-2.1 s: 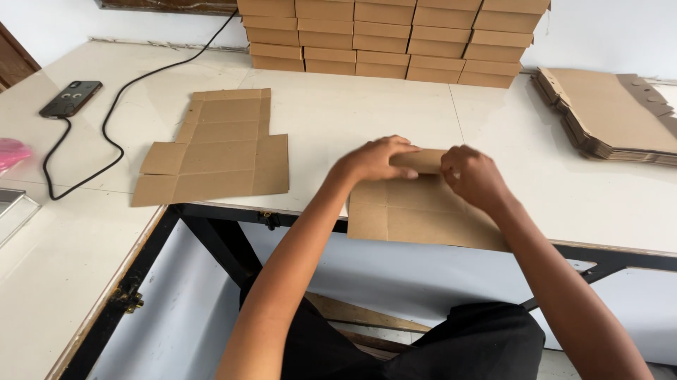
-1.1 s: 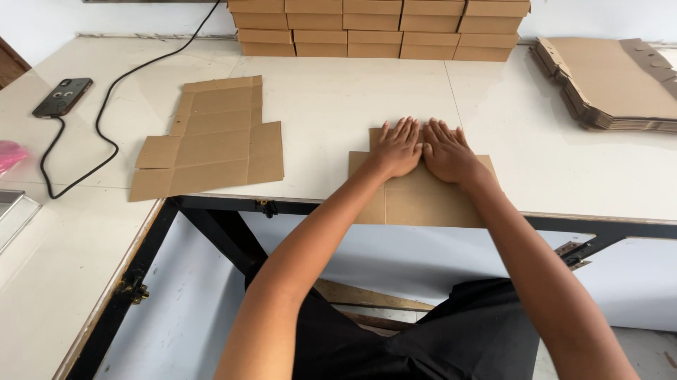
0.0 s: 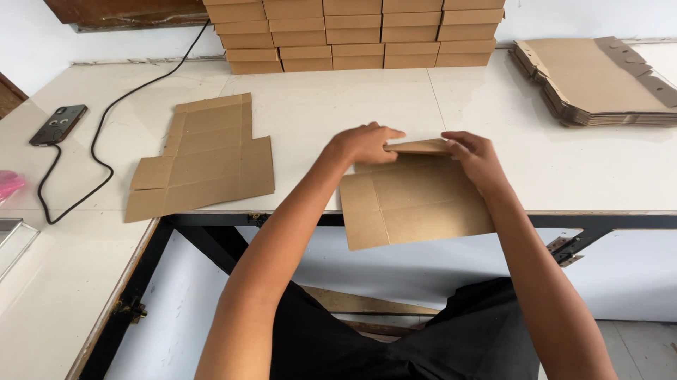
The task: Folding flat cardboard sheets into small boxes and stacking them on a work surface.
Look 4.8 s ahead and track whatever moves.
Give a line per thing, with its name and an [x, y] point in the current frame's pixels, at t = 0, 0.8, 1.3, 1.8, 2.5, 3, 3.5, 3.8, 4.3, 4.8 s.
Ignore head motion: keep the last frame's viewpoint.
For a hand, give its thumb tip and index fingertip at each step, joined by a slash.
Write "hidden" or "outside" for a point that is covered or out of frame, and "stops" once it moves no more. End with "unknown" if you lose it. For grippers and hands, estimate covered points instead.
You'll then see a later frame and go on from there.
brown cardboard folding box: [417, 192] [409, 184] [405, 164] [403, 151] [405, 144] [406, 149] [410, 149] stops
left hand: [393, 156]/[403, 135] [389, 129]/[387, 116] [348, 199]/[339, 190] [364, 198]/[347, 162] [358, 177]/[359, 172] [357, 164]/[339, 152] [388, 179]/[388, 190] [399, 192]/[389, 177] [384, 190]/[388, 192] [383, 149]/[383, 142]
right hand: [446, 142]/[442, 132] [418, 167]/[419, 147] [412, 156]/[410, 138] [392, 176]/[393, 158] [389, 190]/[379, 180] [391, 201]/[384, 190] [397, 172]/[392, 168] [376, 151]/[374, 147] [384, 177]/[381, 158] [385, 178]/[382, 170]

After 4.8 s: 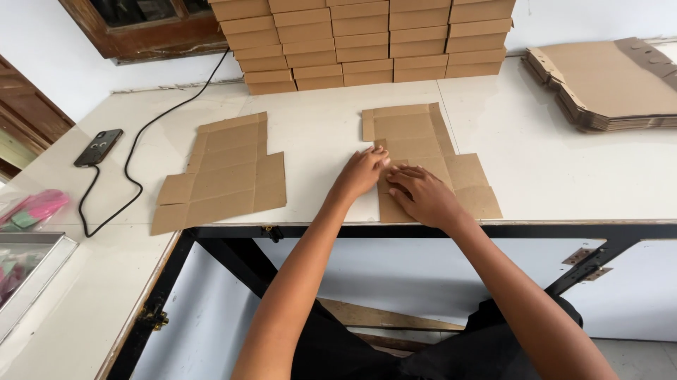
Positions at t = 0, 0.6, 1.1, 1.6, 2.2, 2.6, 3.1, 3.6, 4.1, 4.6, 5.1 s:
brown cardboard folding box: [417, 161] [413, 163] [413, 164] [416, 165] [415, 167] [415, 170] [417, 176] [421, 173] [422, 175] [430, 177] [431, 180]
left hand: [389, 162]/[390, 154] [391, 167]/[388, 153] [389, 168]/[384, 158] [392, 169]/[386, 153] [392, 171]/[387, 159] [393, 178]/[388, 166] [366, 133]/[366, 117] [368, 121]/[365, 100] [376, 129]/[381, 119] [389, 132]/[387, 118] [403, 128]/[409, 114]
right hand: [390, 191]/[387, 183] [367, 136]/[383, 141] [367, 144]/[381, 142] [390, 138]/[374, 132] [373, 143]/[377, 143] [370, 138]/[371, 121] [378, 139]/[376, 126] [377, 137]/[375, 123] [395, 124]/[392, 121] [426, 125]/[436, 109] [429, 127]/[422, 120]

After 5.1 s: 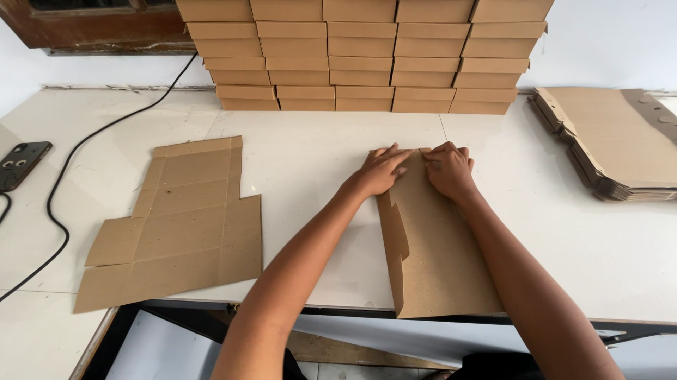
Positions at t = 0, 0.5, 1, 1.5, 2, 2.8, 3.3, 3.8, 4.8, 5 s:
left hand: [404, 168]/[411, 151] [424, 165]/[424, 156] [420, 166]/[424, 154] [421, 164]/[422, 154] [431, 165]/[432, 153] [430, 167]/[430, 154] [430, 170]/[431, 154] [441, 172]/[445, 162] [450, 192]/[443, 164] [448, 192]/[443, 164]
right hand: [431, 166]/[424, 157] [433, 158]/[430, 149] [431, 156]/[431, 149] [439, 179]/[432, 158] [437, 172]/[428, 162] [440, 177]/[431, 165] [450, 217]/[443, 198] [452, 208]/[446, 186] [459, 250]/[459, 227] [478, 255]/[504, 215]

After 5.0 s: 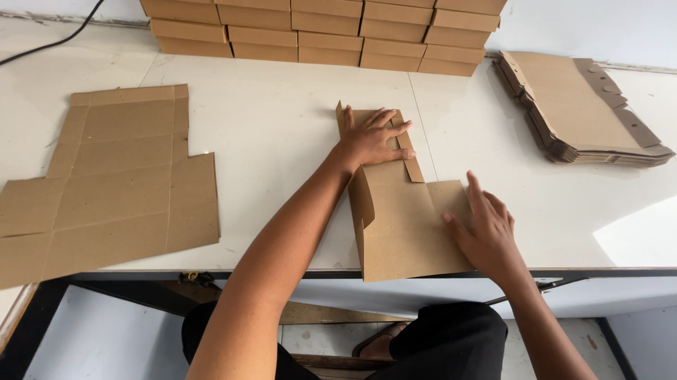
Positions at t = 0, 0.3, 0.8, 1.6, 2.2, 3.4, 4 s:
brown cardboard folding box: [397, 195] [395, 194] [392, 194] [391, 196] [392, 195] [395, 191] [408, 208]
left hand: [416, 154]/[411, 125] [415, 152]/[409, 125] [417, 152]/[410, 126] [413, 152]/[408, 125] [413, 152]/[408, 126] [416, 144]/[415, 113] [382, 273]/[378, 176]
right hand: [444, 216]/[470, 176] [456, 186]/[447, 171] [410, 196]/[421, 168] [441, 269]/[434, 234] [471, 267]/[496, 199] [454, 351]/[452, 307] [467, 272]/[469, 176]

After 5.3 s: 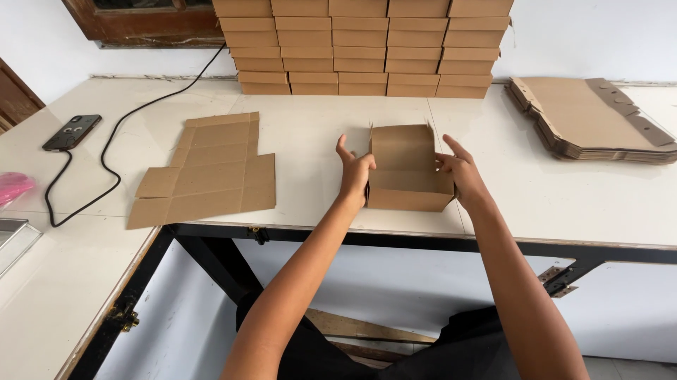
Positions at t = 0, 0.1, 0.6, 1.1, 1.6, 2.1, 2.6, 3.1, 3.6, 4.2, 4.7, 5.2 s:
left hand: [374, 166]/[343, 137] [378, 166]/[352, 137] [379, 128]/[371, 99] [377, 135]/[379, 105] [380, 137]/[367, 123] [370, 141]/[376, 114] [373, 139]/[376, 114] [371, 145]/[385, 126] [369, 143]/[383, 123] [379, 165]/[383, 137] [396, 216]/[392, 169] [387, 198]/[382, 167]
right hand: [443, 175]/[443, 136] [442, 169]/[444, 135] [451, 144]/[464, 111] [454, 137]/[467, 103] [454, 134]/[458, 124] [469, 136]/[455, 122] [434, 167]/[447, 150] [452, 174]/[442, 158] [455, 172]/[445, 159] [457, 171]/[452, 164] [451, 163]/[440, 153] [453, 186]/[444, 155]

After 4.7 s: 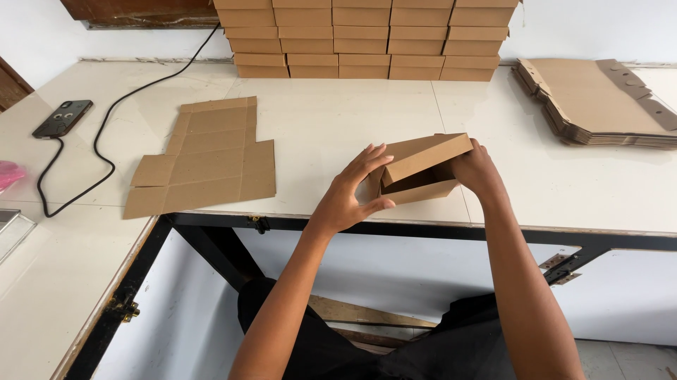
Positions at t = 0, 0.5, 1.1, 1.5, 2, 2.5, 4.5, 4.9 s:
brown cardboard folding box: [420, 169] [411, 169] [413, 172] [411, 172] [410, 171] [409, 168] outside outside
left hand: [397, 206]/[393, 157] [388, 187]/[383, 155] [382, 193]/[388, 163] [388, 206]/[385, 163] [380, 192]/[383, 160] [371, 184]/[365, 166] outside outside
right hand: [454, 151]/[443, 140] [457, 175]/[448, 142] [455, 185]/[450, 159] [453, 187]/[450, 160] [447, 184]/[447, 163] [456, 184]/[463, 160] outside outside

